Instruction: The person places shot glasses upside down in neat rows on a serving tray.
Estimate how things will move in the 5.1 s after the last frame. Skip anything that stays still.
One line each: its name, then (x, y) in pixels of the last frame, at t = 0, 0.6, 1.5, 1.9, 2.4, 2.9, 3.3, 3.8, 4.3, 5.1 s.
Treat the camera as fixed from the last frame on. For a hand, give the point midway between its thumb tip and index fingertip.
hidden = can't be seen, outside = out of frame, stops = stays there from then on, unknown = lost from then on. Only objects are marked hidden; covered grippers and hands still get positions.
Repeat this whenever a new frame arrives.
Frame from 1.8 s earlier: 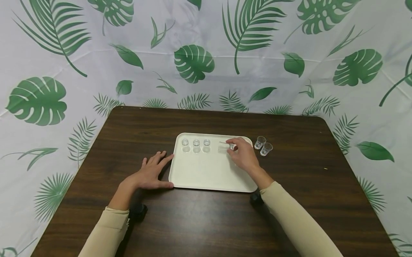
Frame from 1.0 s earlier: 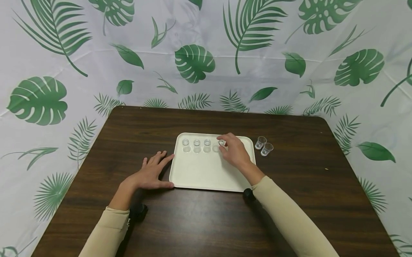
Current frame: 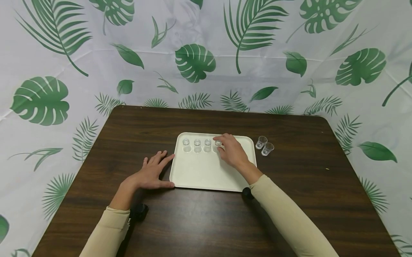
clear shot glass: (268, 149) (268, 149) (268, 149) (267, 149) (267, 149) (268, 149) (269, 149) (271, 149) (268, 143) (258, 141)
right hand: (218, 143) (223, 142) (267, 144) (270, 148) (268, 152) (269, 151) (269, 151) (271, 151) (270, 146) (261, 143)

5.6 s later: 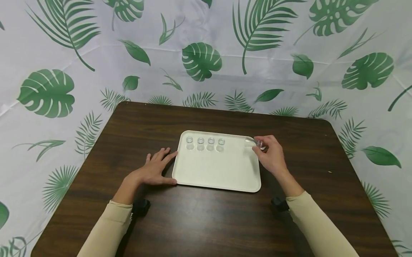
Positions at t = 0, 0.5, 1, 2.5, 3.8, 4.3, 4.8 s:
clear shot glass: (253, 144) (242, 147) (233, 146) stops
right hand: (256, 143) (244, 143) (235, 142) (234, 142) (268, 142) (264, 145) (265, 145)

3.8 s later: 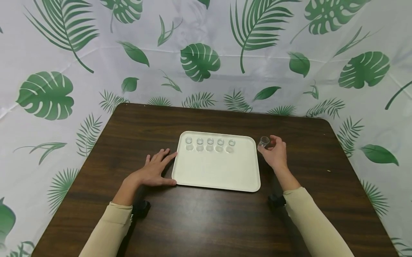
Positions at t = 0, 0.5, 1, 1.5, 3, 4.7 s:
clear shot glass: (264, 142) (263, 143) (263, 142) (264, 142) (262, 137) (244, 147)
right hand: (267, 142) (263, 144) (264, 144) (263, 144) (264, 138) (245, 145)

